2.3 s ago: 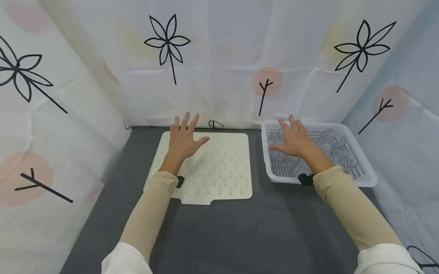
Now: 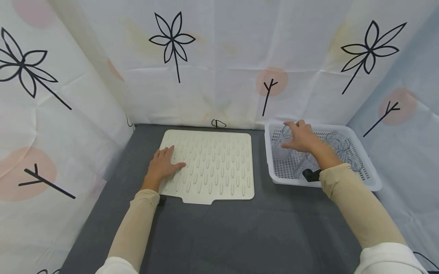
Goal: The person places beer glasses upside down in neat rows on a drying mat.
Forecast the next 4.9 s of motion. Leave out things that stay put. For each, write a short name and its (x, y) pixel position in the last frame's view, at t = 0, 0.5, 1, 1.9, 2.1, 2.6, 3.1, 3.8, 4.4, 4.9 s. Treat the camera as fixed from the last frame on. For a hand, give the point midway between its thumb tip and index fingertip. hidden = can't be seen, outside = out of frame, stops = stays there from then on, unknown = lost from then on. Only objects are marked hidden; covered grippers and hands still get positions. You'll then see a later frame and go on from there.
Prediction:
clear beer glass with handle: (283, 143) (286, 135) (289, 126) (262, 123) (254, 125) (241, 130) (225, 133) (212, 135) (204, 137) (198, 138)
right hand: (283, 134) (287, 126) (292, 115) (272, 115) (265, 119) (252, 126) (235, 129) (222, 132) (211, 135) (205, 136)

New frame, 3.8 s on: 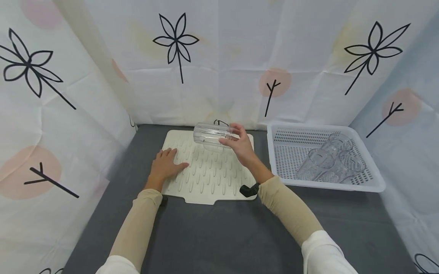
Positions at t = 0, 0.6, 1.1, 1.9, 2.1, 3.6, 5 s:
clear beer glass with handle: (215, 135) (207, 137) (201, 138) (195, 139) (194, 139) (194, 138) (189, 136)
right hand: (225, 133) (214, 135) (208, 137) (202, 138) (201, 138) (193, 143) (190, 142)

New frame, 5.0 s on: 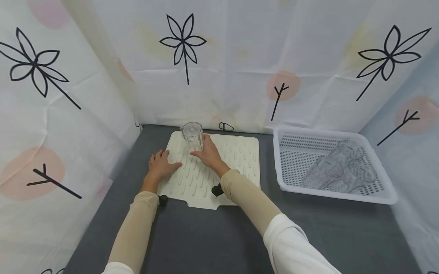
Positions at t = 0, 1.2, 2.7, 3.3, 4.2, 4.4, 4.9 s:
right hand: (195, 143) (194, 142) (201, 139) (209, 135) unknown

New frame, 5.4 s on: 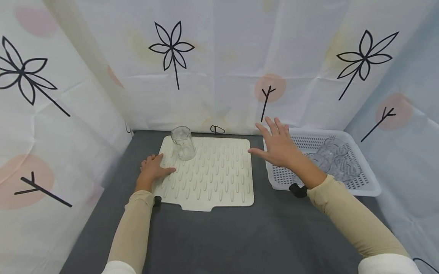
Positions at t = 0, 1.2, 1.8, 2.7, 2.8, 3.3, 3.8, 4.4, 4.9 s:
clear beer glass with handle: (306, 169) (306, 169) (306, 169) (306, 169) (305, 169) (303, 169) (302, 164) (300, 153) (296, 142)
right hand: (254, 137) (299, 146) (302, 157) (305, 163) (305, 164) (302, 164) (302, 159) (306, 148) (305, 138)

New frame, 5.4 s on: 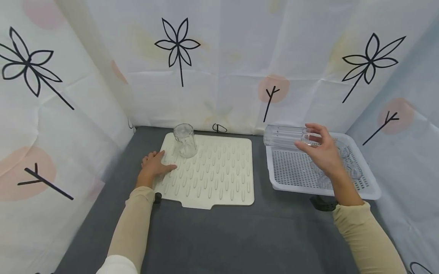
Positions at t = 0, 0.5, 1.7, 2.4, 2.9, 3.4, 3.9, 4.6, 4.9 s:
clear beer glass with handle: (289, 138) (275, 136) (247, 136) (237, 133) (236, 135) stops
right hand: (301, 133) (288, 132) (258, 132) (248, 129) (246, 131) stops

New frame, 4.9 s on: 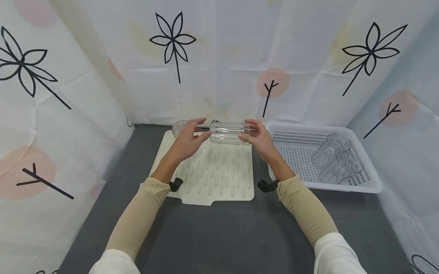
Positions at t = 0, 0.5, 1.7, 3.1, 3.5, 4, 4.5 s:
clear beer glass with handle: (232, 133) (229, 133) (228, 133) (223, 133) (221, 130) (223, 128) (225, 133)
left hand: (207, 126) (213, 127) (213, 129) (213, 129) (200, 122) (174, 121) (168, 131)
right hand: (242, 128) (241, 129) (234, 132) (223, 139) (221, 135) stops

